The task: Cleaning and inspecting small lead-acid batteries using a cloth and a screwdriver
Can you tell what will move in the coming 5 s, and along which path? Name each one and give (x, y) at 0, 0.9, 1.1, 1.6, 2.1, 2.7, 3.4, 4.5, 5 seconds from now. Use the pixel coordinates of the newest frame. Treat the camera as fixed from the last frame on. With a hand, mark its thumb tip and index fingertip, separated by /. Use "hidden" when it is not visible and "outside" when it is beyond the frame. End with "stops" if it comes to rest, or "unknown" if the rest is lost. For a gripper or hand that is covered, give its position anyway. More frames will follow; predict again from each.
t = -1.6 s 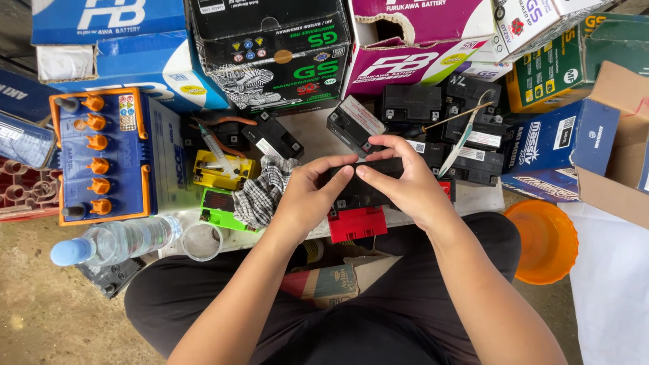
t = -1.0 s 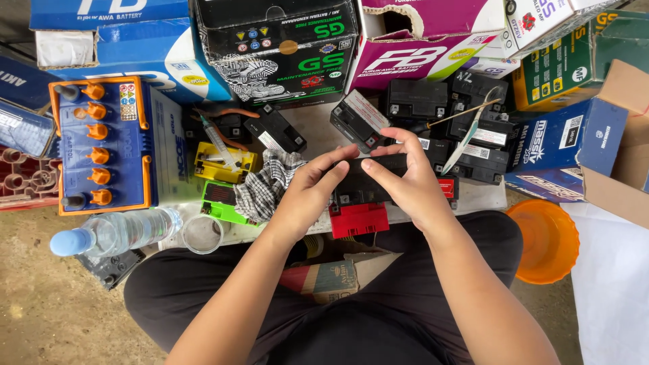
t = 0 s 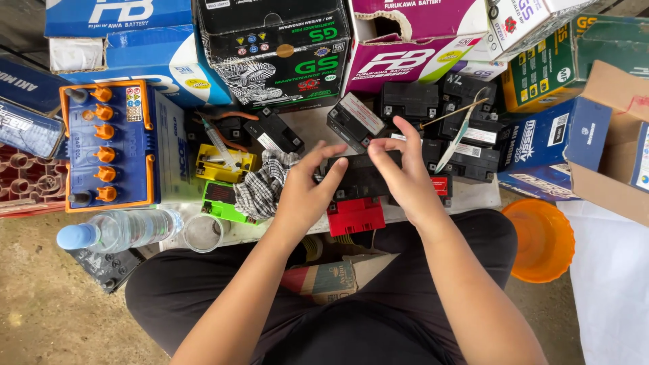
checkered cloth: (264, 186) (366, 216) (406, 173) (366, 161) (362, 156) (447, 168) (429, 182) (408, 174) (406, 170)
small black battery: (363, 175) (366, 181) (366, 181) (353, 180) (349, 180) (380, 176) (342, 126) (339, 144) (336, 145)
left hand: (345, 162)/(346, 148) (349, 243)/(370, 219) (342, 224)/(333, 173) (342, 210)/(315, 135) (343, 211)/(318, 134) (381, 211)/(381, 128) (325, 150)/(345, 96) (309, 146)/(342, 130) (313, 141)/(349, 133)
right hand: (371, 148)/(394, 123) (341, 244)/(367, 222) (406, 174)/(418, 150) (370, 184)/(364, 149) (362, 179)/(351, 148) (456, 161)/(463, 129) (436, 180)/(436, 147) (417, 173)/(416, 140) (416, 170)/(419, 138)

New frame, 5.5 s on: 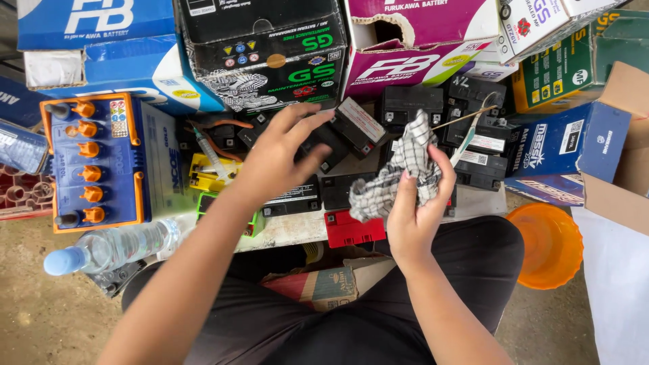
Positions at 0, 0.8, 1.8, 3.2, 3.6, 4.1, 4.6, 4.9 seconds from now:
checkered cloth: (401, 172) (301, 178) (298, 183) (351, 244) (352, 245) (350, 243) (348, 237) (340, 238)
small black battery: (345, 190) (347, 189) (352, 227) (377, 243) (372, 240) stops
left hand: (323, 152)/(332, 116) (305, 189)/(294, 169) (298, 182)/(286, 178) (356, 289)/(356, 215) (343, 281)/(356, 217) (338, 276)/(354, 216) (338, 268)/(353, 208) (343, 271)/(343, 210)
right hand: (407, 172)/(427, 147) (345, 217)/(341, 171) (353, 247)/(343, 202) (359, 267)/(408, 209) (371, 236)/(365, 210) (350, 238)/(366, 212) (352, 237)/(370, 200) (354, 261)/(418, 197)

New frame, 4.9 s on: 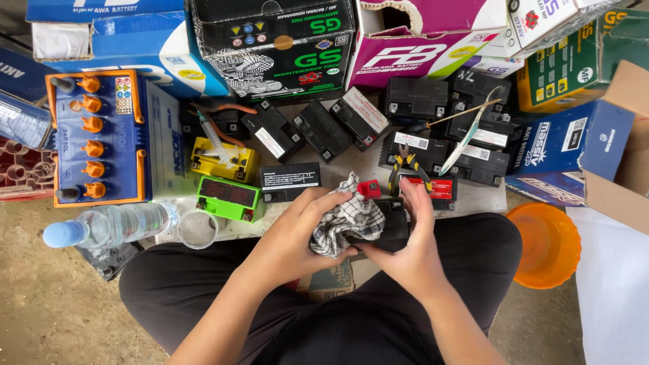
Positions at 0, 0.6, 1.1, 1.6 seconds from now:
checkered cloth: (347, 218) (281, 154) (288, 151) (276, 168)
left hand: (348, 253)/(350, 191) (306, 172)/(274, 135) (306, 175)/(287, 143) (348, 242)/(352, 222)
right hand: (358, 247)/(424, 182) (362, 253)/(397, 173) (450, 123)/(454, 106) (444, 122)/(451, 118)

